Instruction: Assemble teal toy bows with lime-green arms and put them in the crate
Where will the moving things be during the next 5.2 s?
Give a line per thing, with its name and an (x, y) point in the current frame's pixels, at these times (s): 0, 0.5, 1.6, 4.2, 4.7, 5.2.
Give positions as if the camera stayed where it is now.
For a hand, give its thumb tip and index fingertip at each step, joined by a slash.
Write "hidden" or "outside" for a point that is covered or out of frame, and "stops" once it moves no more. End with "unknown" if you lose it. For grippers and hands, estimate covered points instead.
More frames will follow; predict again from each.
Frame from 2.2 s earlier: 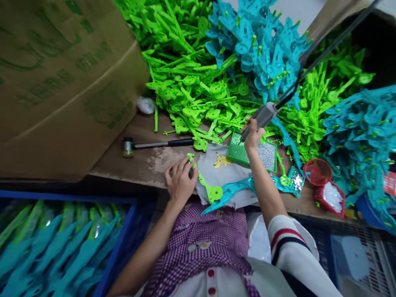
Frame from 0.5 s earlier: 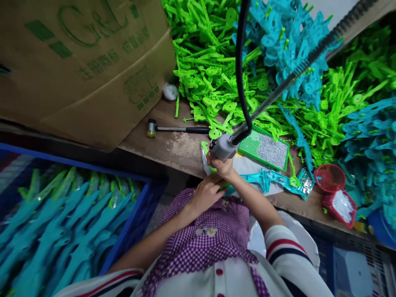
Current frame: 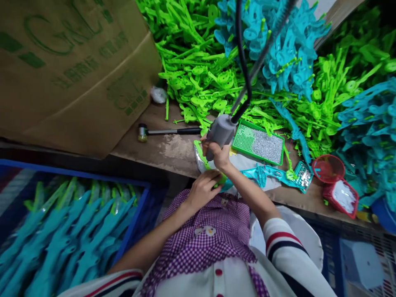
gray electric screwdriver: (220, 134) hidden (283, 140) (257, 149) (260, 145) (261, 125)
lime-green bow arm: (208, 167) (217, 182) (208, 169) (211, 167) (206, 167) (207, 161)
left hand: (221, 184)/(223, 179) (221, 185)/(222, 180) (220, 171)/(220, 170) (220, 171)/(220, 165) (217, 179)/(222, 169) (202, 167)/(197, 156)

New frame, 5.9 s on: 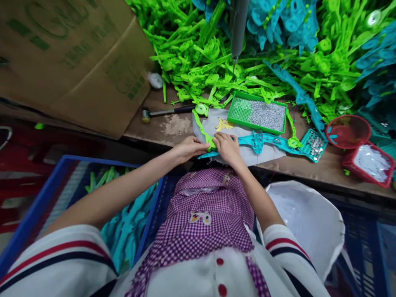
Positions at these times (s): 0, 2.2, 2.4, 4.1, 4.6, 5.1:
right hand: (214, 139)/(212, 135) (219, 155)/(213, 145) (229, 145)/(225, 141) (216, 141)/(213, 136) (216, 147)/(213, 140) (213, 141)/(214, 137)

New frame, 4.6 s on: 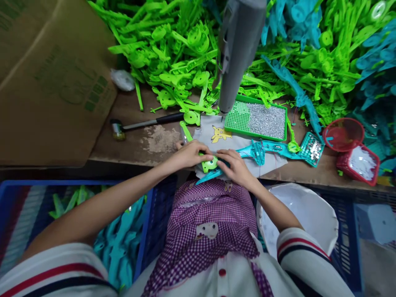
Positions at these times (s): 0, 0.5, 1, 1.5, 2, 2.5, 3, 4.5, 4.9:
lime-green bow arm: (200, 155) (200, 148) (197, 143) (199, 143) (189, 156) (185, 169) (185, 166) (187, 141) (186, 141)
right hand: (217, 163)/(212, 155) (213, 156)/(212, 150) (211, 161)/(211, 151) (216, 158)/(214, 144) (222, 164)/(217, 152) (222, 167)/(218, 159) (216, 163)/(212, 153) (223, 155)/(220, 144) (224, 156)/(219, 145)

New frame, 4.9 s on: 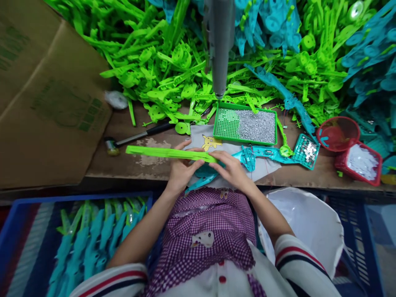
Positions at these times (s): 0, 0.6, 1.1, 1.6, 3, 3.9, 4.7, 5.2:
lime-green bow arm: (173, 153) (193, 146) (190, 143) (194, 145) (200, 153) (197, 157) (184, 161) (182, 158)
left hand: (206, 161)/(193, 143) (206, 155)/(202, 147) (195, 147)/(193, 150) (212, 151)/(214, 142) (210, 159)/(214, 150) (199, 165)/(199, 163) (208, 174)/(203, 164) (208, 175)/(201, 169)
right hand: (212, 165)/(207, 154) (215, 153)/(211, 146) (213, 153)/(210, 139) (217, 153)/(212, 141) (215, 163)/(213, 151) (218, 166)/(213, 151) (206, 171)/(203, 165) (205, 171)/(202, 167)

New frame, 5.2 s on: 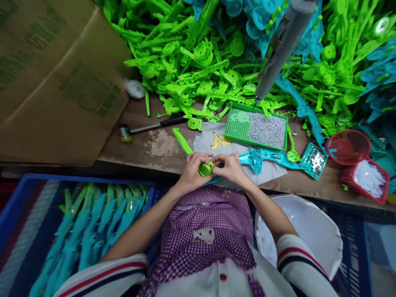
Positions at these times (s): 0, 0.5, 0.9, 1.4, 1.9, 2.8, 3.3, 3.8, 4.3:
left hand: (214, 172)/(208, 166) (207, 174)/(201, 170) (203, 173)/(187, 160) (202, 176)/(178, 162) (201, 176)/(177, 158) (203, 178)/(178, 156) (205, 175)/(180, 161) (207, 169)/(183, 158) unknown
right hand: (211, 169)/(209, 164) (207, 172)/(207, 167) (202, 171)/(205, 168) (198, 170)/(202, 165) (199, 169)/(201, 162) (201, 171)/(195, 164) (202, 171)/(197, 161) (202, 168)/(197, 157) (200, 171)/(190, 160)

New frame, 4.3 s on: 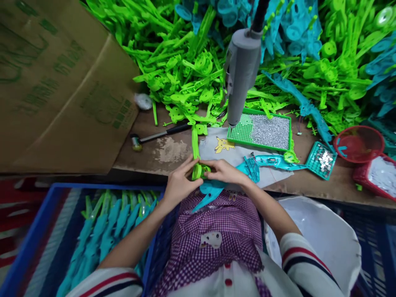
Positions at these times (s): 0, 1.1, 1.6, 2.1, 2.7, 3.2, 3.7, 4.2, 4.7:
lime-green bow arm: (196, 153) (199, 152) (182, 150) (172, 159) (172, 159) (168, 147) (168, 164) (175, 162) (175, 162)
teal toy bow body: (249, 167) (249, 167) (249, 167) (249, 167) (249, 167) (248, 163) (242, 164) stops
right hand: (205, 174)/(196, 164) (203, 172)/(200, 162) (210, 174)/(202, 164) (210, 170)/(205, 163) (204, 172)/(199, 165) (243, 164)/(239, 156) (229, 151)/(225, 150) (222, 114)/(216, 114) (219, 116)/(218, 118)

